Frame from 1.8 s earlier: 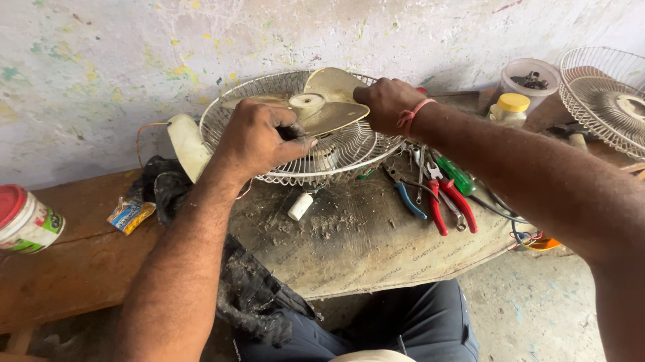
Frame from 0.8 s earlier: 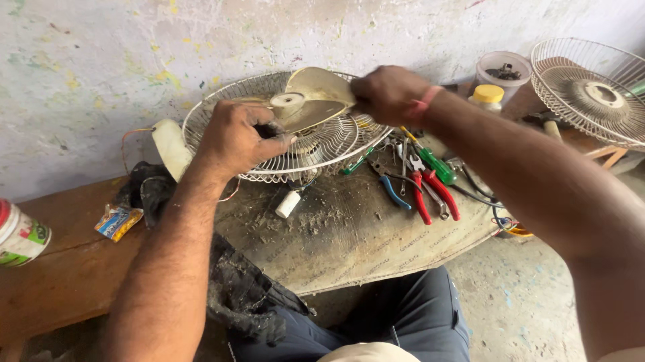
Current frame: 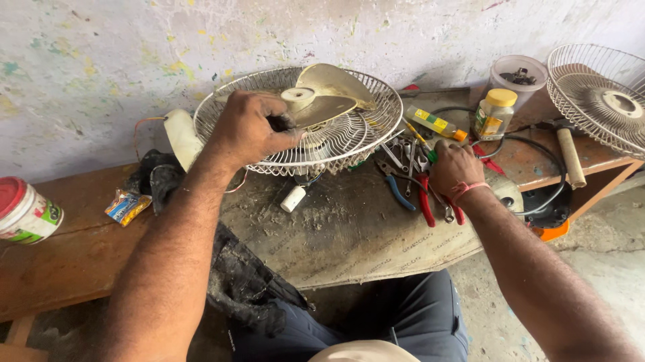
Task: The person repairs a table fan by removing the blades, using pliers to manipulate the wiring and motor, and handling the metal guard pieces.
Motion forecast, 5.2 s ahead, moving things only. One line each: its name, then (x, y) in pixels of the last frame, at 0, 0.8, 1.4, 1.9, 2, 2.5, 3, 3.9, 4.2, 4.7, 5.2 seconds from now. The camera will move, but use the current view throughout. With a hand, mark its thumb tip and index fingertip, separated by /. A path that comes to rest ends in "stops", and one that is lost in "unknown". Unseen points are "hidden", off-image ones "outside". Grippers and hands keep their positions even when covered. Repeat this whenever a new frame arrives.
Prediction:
long green screwdriver with yellow sleeve: (429, 153) (497, 182) (475, 207) (419, 195) (420, 195) (412, 195) (416, 194) (422, 191) (596, 180) (453, 144) (436, 146)
left hand: (301, 132)/(282, 129) (302, 131)/(285, 131) (305, 134)/(287, 129) (305, 133)/(286, 130) (304, 135)/(286, 130) (305, 137)/(286, 131) (305, 136)/(285, 132) (304, 126)/(286, 124) (317, 148)/(303, 135) (344, 101)/(346, 92) (386, 124)/(384, 110)
right hand: (443, 161)/(442, 153) (522, 220)/(538, 199) (518, 256)/(532, 249) (444, 233)/(478, 227) (445, 232)/(477, 224) (435, 233)/(464, 226) (438, 230)/(467, 226) (459, 228)/(468, 225) (549, 220)/(560, 219) (476, 139)/(468, 138) (449, 142)/(442, 138)

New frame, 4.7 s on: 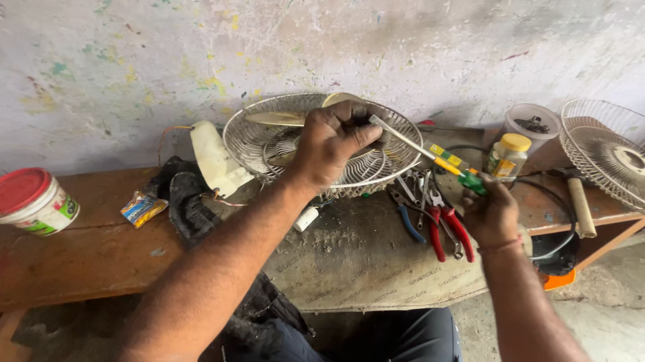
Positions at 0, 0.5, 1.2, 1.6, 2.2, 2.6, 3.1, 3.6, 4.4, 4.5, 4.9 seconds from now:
cream three-blade fan propeller: (314, 117) (314, 117) (314, 117) (314, 117) (314, 117) (314, 117) (314, 117) (329, 125) stops
long green screwdriver with yellow sleeve: (467, 180) (474, 169) (458, 165) (468, 156) (458, 162) (492, 183) (455, 189) (457, 202) stops
short green-handled screwdriver: hidden hidden hidden hidden hidden hidden hidden hidden (413, 197) (438, 230) (443, 190)
left hand: (378, 134)/(381, 126) (415, 158)/(414, 146) (363, 98)/(367, 109) (399, 74)/(401, 81) (366, 57)/(365, 64) (328, 36)/(322, 40) (340, 146)/(334, 121) (335, 173)/(323, 133) (318, 178)/(318, 144) (314, 182)/(321, 137) (336, 162)/(318, 134)
right hand: (488, 178)/(480, 176) (461, 178)/(454, 174) (453, 179)/(455, 170) (442, 182)/(453, 175) (431, 183)/(445, 177) (470, 196)/(478, 183) (438, 208)/(444, 190) (379, 192)/(379, 186) (399, 202)/(408, 187) (443, 222)/(438, 212) (467, 196)/(450, 177)

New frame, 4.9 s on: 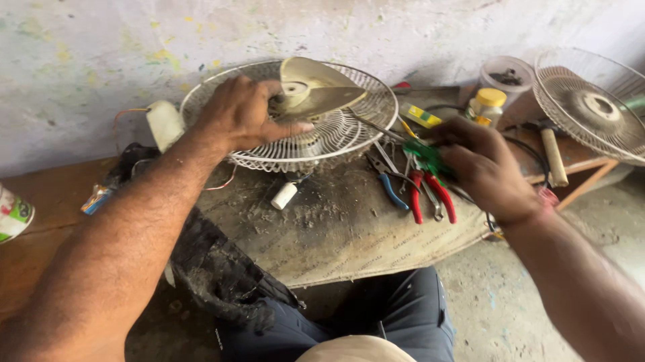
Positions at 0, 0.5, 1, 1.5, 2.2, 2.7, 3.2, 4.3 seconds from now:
short green-handled screwdriver: (421, 153) (357, 116) (354, 110) (352, 113) stops
left hand: (304, 130)/(284, 102) (310, 120)/(277, 108) (313, 119)/(278, 106) (313, 119)/(278, 103) (312, 116)/(276, 108) (316, 117)/(279, 107) (318, 116)/(281, 109) (292, 81)/(272, 99)
right hand: (443, 155)/(425, 137) (368, 116)/(365, 115) (359, 104)/(358, 104) (360, 106)/(357, 107) (353, 119)/(367, 123) (345, 115)/(370, 129) (340, 120)/(370, 130) (348, 110)/(361, 123)

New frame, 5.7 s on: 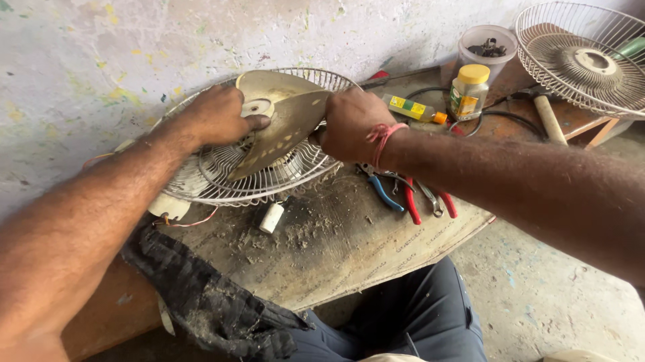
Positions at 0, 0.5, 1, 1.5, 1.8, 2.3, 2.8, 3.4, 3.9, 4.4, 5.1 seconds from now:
cream three-blade fan propeller: (256, 109) (253, 107) (252, 108) (241, 114) (245, 116) (242, 123) (240, 122) (236, 117) (246, 120) (243, 116) (240, 117)
short green-handled screwdriver: (321, 134) (307, 126) (345, 108) (390, 88) (385, 106) (379, 131) (374, 153) stops
slim steel hand tool: (363, 170) (363, 170) (363, 170) (363, 170) (363, 170) (370, 135) (378, 94) (275, 154) hidden hidden hidden
left hand: (267, 124)/(237, 129) (263, 120)/(241, 123) (276, 154)/(248, 107) (253, 145)/(239, 132) (258, 148)/(231, 141) (264, 151)/(240, 150) (260, 148)/(238, 150) (259, 143)/(234, 148) (243, 160)/(226, 155) (242, 162)/(227, 162) (238, 157)/(220, 160)
right hand: (331, 134)/(343, 135) (310, 122)/(325, 117) (298, 121)/(321, 106) (388, 90)/(409, 94) (380, 129)/(381, 123) (362, 139)/(367, 141) (394, 83)/(401, 84) (343, 101)/(338, 95) (315, 113)/(312, 102) (311, 114)/(314, 103) (304, 111)/(313, 101)

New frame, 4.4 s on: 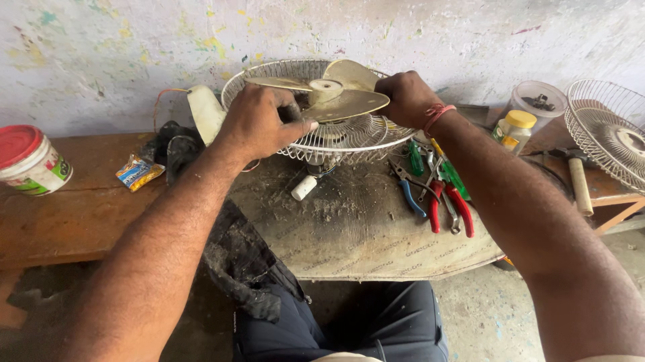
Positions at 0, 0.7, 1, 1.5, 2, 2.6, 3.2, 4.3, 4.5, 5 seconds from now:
left hand: (310, 127)/(297, 123) (312, 120)/(295, 118) (310, 119)/(293, 118) (309, 123)/(292, 118) (308, 124)/(291, 118) (309, 120)/(291, 118) (311, 123)/(293, 117) (312, 115)/(278, 106) (311, 119)/(281, 112) (310, 120)/(284, 110)
right hand: (372, 108)/(377, 100) (368, 103)/(377, 98) (363, 108)/(380, 102) (363, 110)/(393, 105) (364, 111)/(394, 105) (374, 99)/(387, 90) (375, 112)/(392, 106) (378, 92)/(390, 92) (375, 105)/(386, 104) (386, 101)/(385, 98)

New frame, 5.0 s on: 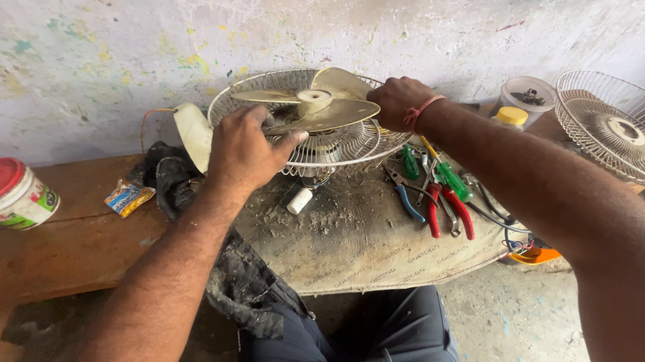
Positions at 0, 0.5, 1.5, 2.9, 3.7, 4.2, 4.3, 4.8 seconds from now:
right hand: (380, 109)/(378, 106) (384, 109)/(384, 107) (381, 110)/(382, 108) (377, 102)/(384, 103) (382, 117)/(381, 107) (378, 115)/(373, 108) (380, 112)/(374, 105) (364, 89)/(372, 91)

